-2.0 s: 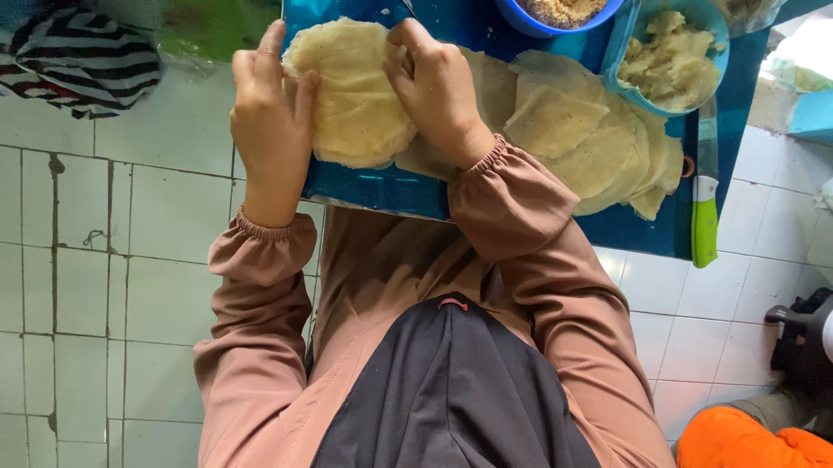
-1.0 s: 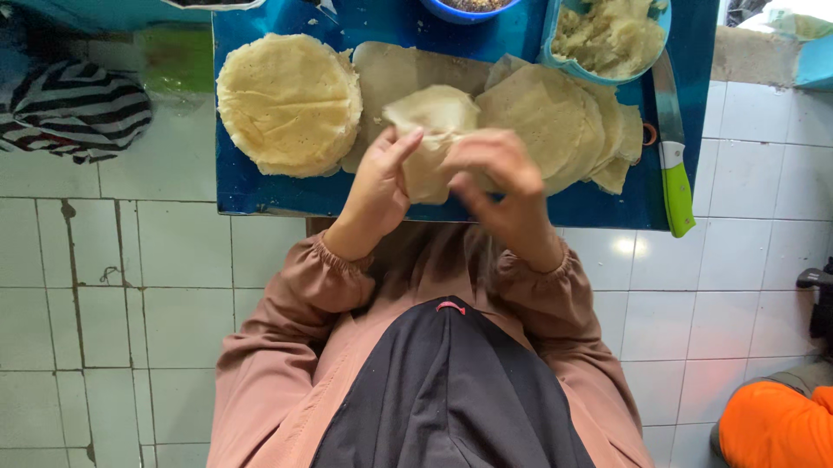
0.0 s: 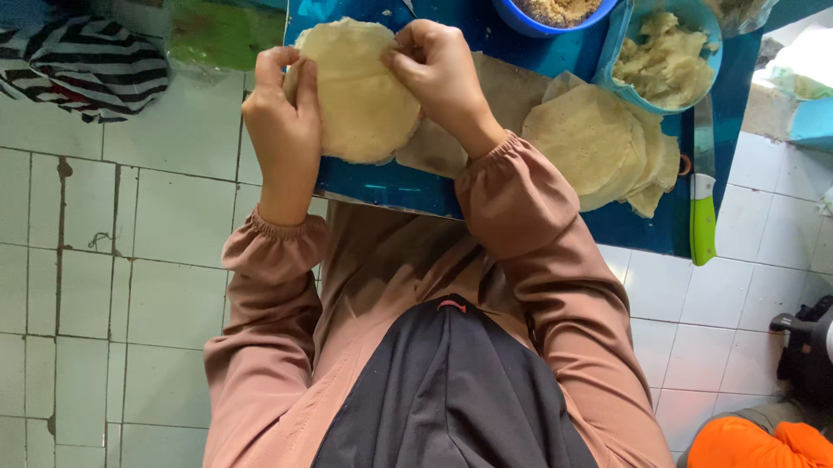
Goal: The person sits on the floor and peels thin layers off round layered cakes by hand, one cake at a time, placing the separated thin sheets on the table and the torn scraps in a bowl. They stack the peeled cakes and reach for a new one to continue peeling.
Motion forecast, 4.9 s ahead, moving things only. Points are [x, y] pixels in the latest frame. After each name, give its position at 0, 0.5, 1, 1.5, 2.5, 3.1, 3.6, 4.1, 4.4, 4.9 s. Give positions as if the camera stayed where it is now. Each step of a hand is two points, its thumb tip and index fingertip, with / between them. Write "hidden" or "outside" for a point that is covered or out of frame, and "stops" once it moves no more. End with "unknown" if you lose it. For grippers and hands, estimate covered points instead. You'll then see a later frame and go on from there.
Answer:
thin round pastry sheet: [579, 139] [579, 139] [579, 141] [528, 137] [423, 198] [359, 82] [367, 84] [359, 87] [365, 82] [365, 82]
thin round pastry sheet: hidden hidden hidden hidden [551, 115] [551, 115] [551, 115] [551, 115] [555, 124] [476, 139]
left hand: [305, 57]/[295, 56] [309, 59]/[278, 42] [460, 135]/[463, 128] [508, 156]/[514, 142] [422, 177]/[423, 157] [324, 35]/[321, 24] [330, 40]/[330, 29] [390, 100]/[372, 39] [391, 102]/[375, 40] [453, 144]/[462, 121]
right hand: [387, 54]/[395, 54] [391, 61]/[404, 40] [543, 158]/[552, 159] [533, 151]/[531, 151] [444, 201]/[430, 162] [387, 60]/[377, 17] [395, 28]/[395, 21] unknown

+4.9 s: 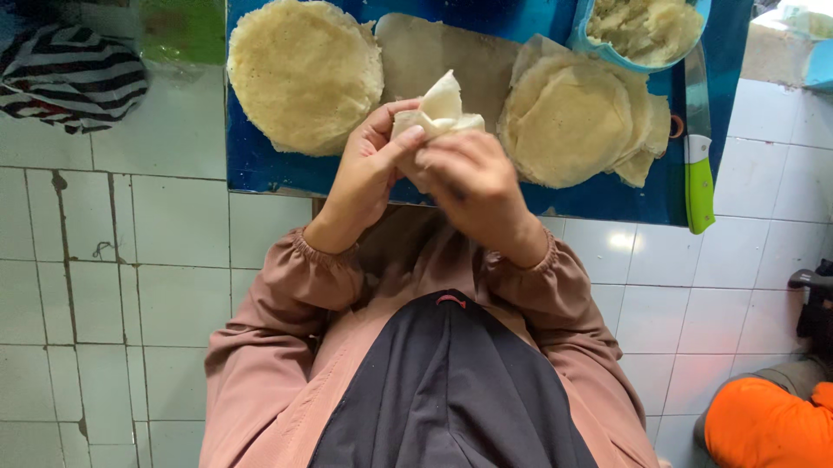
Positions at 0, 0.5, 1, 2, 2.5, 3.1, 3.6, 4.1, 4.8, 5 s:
thin round pastry sheet: [437, 120] [365, 133] [312, 66] [298, 72] stops
thin round pastry sheet: [573, 124] [573, 124] [573, 124] [585, 113] [499, 126] [486, 139] [488, 156] [474, 159] [482, 175] [476, 180]
left hand: [415, 128]/[425, 102] [321, 106]/[339, 108] [245, 27]/[242, 28] [475, 135]/[484, 118] [461, 112]/[481, 102] [477, 156]/[450, 112] [483, 185]/[482, 166] [459, 173]/[457, 166] [473, 189]/[469, 154] [478, 183]/[472, 165]
right hand: [425, 172]/[431, 154] [409, 137]/[401, 133] [361, 49]/[363, 26] [556, 147]/[564, 146] [473, 198]/[484, 172] [517, 160]/[515, 151] [499, 175]/[513, 163] [493, 175]/[506, 144] [496, 182]/[512, 170] [488, 190]/[495, 172]

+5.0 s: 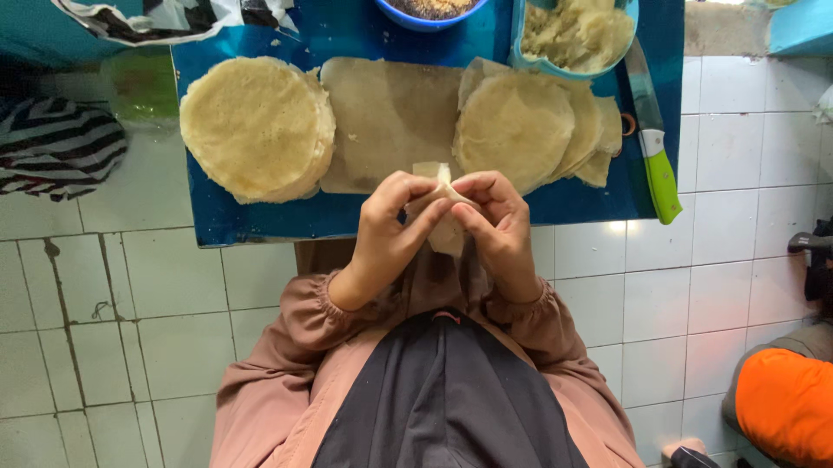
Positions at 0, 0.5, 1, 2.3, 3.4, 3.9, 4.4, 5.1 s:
thin round pastry sheet: [442, 202] [439, 179] [425, 187] [289, 136] [254, 127] stops
left hand: [445, 204]/[436, 187] [393, 188]/[393, 178] [365, 184]/[365, 170] [230, 134]/[227, 125] [270, 159]/[266, 152] [422, 163]/[423, 152] [423, 170]/[424, 159] [422, 175]/[422, 164]
right hand: [457, 208]/[461, 190] [499, 185]/[507, 170] [481, 189]/[481, 177] [316, 117]/[329, 122] [464, 162]/[481, 147] [473, 160]/[482, 158] [476, 160]/[486, 158] [482, 161]/[487, 160]

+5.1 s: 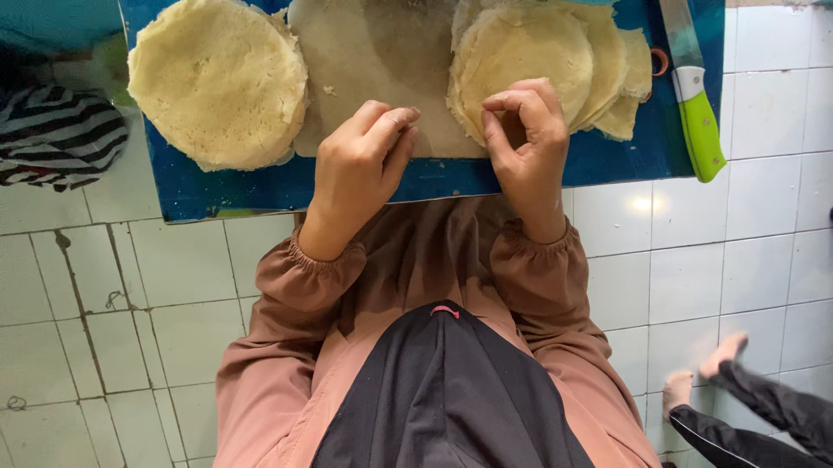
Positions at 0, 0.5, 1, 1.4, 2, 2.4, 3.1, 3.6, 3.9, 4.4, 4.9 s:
thin round pastry sheet: [526, 69] [526, 69] [526, 69] [522, 72] [525, 64] [495, 104] [318, 143] [229, 76] [210, 86] stops
thin round pastry sheet: hidden hidden hidden hidden hidden [526, 61] [526, 61] [526, 61] [524, 58] [498, 96] [510, 128]
left hand: [413, 129]/[413, 114] [415, 128]/[414, 114] [416, 111]/[415, 103] [413, 112]/[411, 105] [412, 111]/[410, 106] [403, 118]/[429, 96] [274, 149]/[280, 131] [177, 58]/[150, 50] [137, 96]/[99, 73] [426, 86]/[445, 70] [479, 180]/[481, 154]
right hand: [486, 111]/[492, 108] [486, 109]/[492, 107] [487, 109]/[493, 104] [481, 111]/[488, 108] [501, 106]/[508, 102] [504, 141]/[500, 135] [357, 116]/[362, 112] [273, 31]/[279, 12] [438, 103]/[454, 92] [480, 153]/[486, 152] [496, 152]/[504, 140]

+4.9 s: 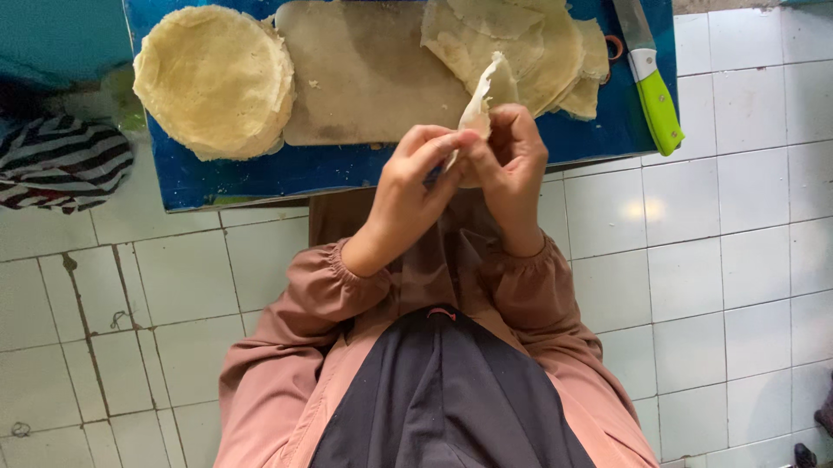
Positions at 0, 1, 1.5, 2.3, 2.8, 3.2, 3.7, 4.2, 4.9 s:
thin round pastry sheet: [487, 114] [479, 136] [478, 135] [471, 140] [473, 146] [466, 150] [459, 148] stops
left hand: [459, 161]/[459, 136] [446, 165]/[443, 158] [448, 167]/[439, 152] [439, 166]/[439, 162] [447, 148]/[440, 139] [446, 159]/[445, 152] [442, 157]/[440, 147] [437, 155]/[436, 145] [435, 150]/[432, 152]
right hand: [473, 133]/[481, 124] [462, 165]/[466, 160] [463, 164]/[465, 165] [472, 157]/[472, 161] [459, 179]/[460, 176] [481, 148]/[472, 154] [448, 122]/[466, 150] [442, 121]/[463, 151] [440, 122]/[460, 151]

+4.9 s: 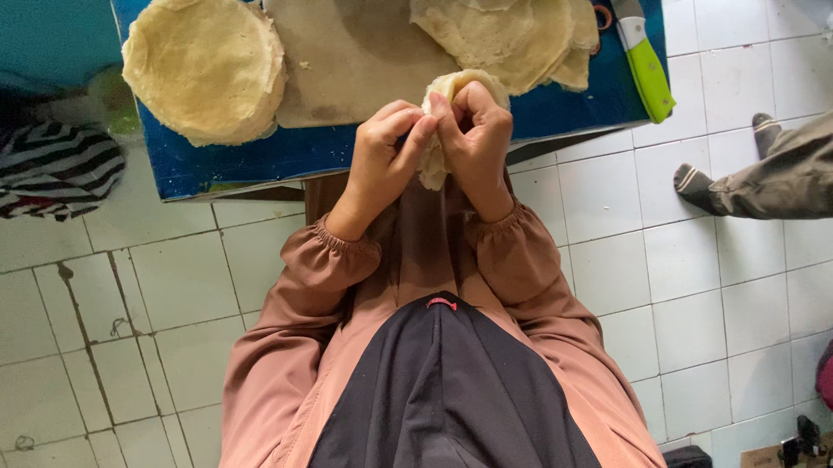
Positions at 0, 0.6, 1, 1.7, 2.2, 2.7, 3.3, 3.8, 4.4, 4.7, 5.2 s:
thin round pastry sheet: [456, 121] [457, 128] [457, 128] [445, 119] [445, 119] [445, 119] [445, 119] [444, 112] [450, 120] [468, 131] [462, 155]
left hand: [432, 121]/[429, 124] [427, 120]/[425, 124] [427, 121]/[424, 123] [397, 88]/[367, 53] [417, 96]/[368, 44] [413, 96]/[405, 62] [413, 90]/[408, 69] [414, 93]/[408, 66] [412, 105]/[409, 95] [442, 168]/[438, 160] [437, 160]/[436, 149]
right hand: [436, 93]/[457, 123] [432, 95]/[452, 126] [431, 96]/[451, 127] [431, 93]/[460, 43] [426, 100]/[454, 34] [422, 92]/[426, 67] [425, 87]/[427, 66] [424, 84]/[428, 64] [467, 120]/[457, 115] [479, 140]/[474, 130] [459, 167]/[456, 157]

